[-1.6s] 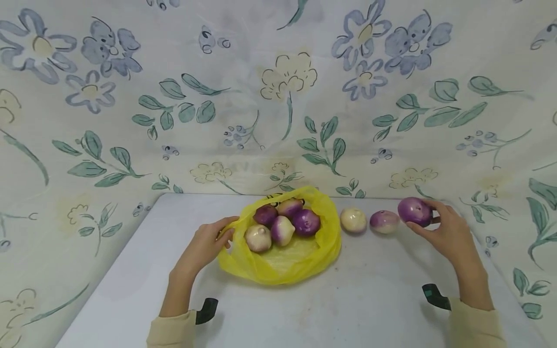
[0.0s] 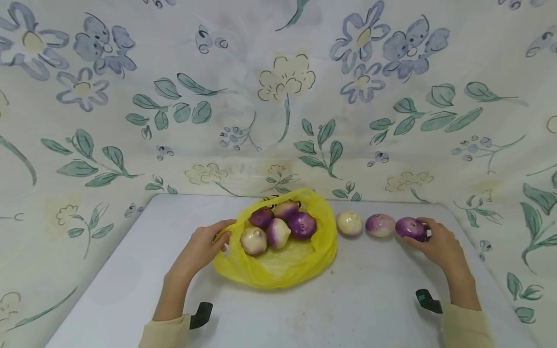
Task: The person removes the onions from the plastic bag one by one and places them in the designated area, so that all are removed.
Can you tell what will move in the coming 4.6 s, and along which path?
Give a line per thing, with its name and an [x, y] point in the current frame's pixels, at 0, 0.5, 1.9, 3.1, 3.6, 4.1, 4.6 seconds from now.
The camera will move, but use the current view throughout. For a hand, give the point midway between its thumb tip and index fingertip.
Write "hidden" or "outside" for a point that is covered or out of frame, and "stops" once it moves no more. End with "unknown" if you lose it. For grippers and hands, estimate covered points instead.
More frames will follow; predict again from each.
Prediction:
right hand: [394, 230] [395, 229] [395, 228] [400, 218] [391, 217] [385, 218] [376, 220]

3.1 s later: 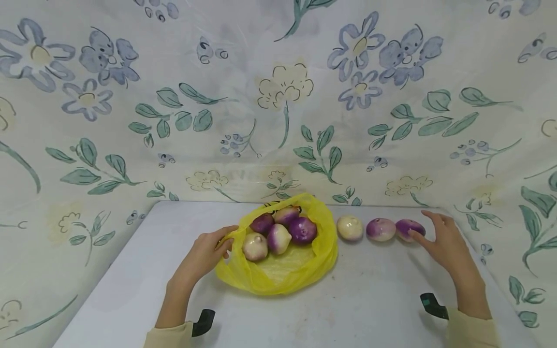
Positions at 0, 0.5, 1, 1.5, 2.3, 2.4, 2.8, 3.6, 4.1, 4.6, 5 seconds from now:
right hand: [399, 222] [391, 221] [385, 222] [376, 224] [367, 227] [367, 227] [371, 227] [360, 231] [350, 236] [340, 239] [327, 241]

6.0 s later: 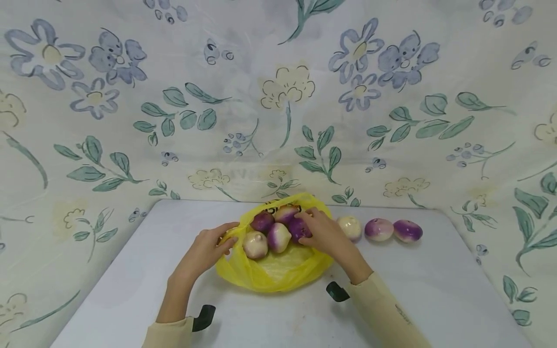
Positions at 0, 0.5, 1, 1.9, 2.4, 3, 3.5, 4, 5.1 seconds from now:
dark purple onion: [299, 230] [299, 230] [299, 229] [298, 229] [298, 230] [302, 231] [309, 229] [322, 231] [346, 233]
right hand: [283, 227] [281, 229] [281, 229] [281, 228] [281, 228] [284, 229] [291, 228] [302, 230] [325, 232]

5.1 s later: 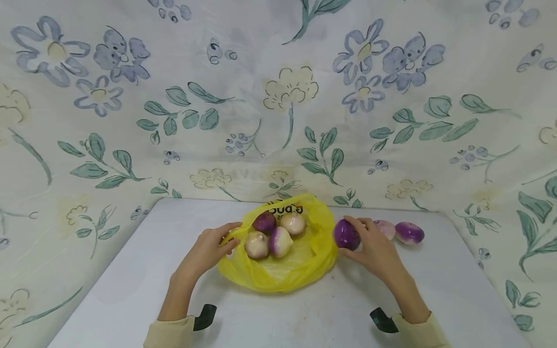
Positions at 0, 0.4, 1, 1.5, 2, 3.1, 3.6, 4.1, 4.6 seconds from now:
dark purple onion: [347, 234] [357, 233] [382, 226] [404, 224] [418, 223] [442, 232] [440, 237] stops
right hand: [327, 234] [335, 231] [359, 225] [381, 221] [396, 221] [423, 228] [422, 235] stops

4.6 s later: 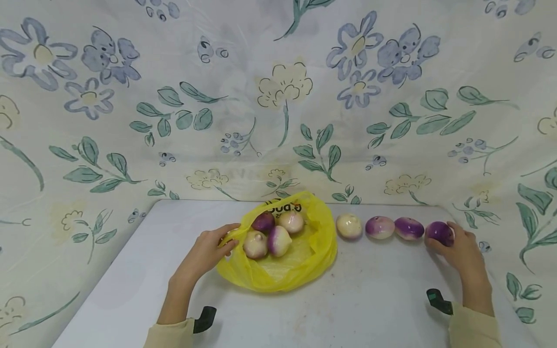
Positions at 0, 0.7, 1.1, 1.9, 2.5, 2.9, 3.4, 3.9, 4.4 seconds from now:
right hand: [422, 229] [417, 224] [408, 218] [390, 217] [380, 219] [371, 221] [360, 224] [339, 230] [297, 234]

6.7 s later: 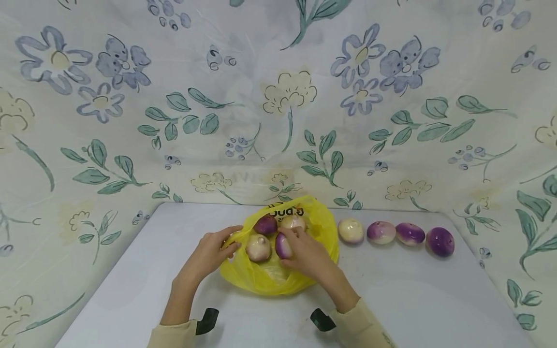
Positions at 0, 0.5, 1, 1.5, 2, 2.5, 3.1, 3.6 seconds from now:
white and purple onion: [285, 245] [296, 240] [314, 238] [335, 240] [352, 243] [359, 247] [360, 253] [352, 253]
right hand: [266, 244] [276, 239] [294, 238] [314, 240] [332, 243] [339, 246] [341, 252] [338, 253]

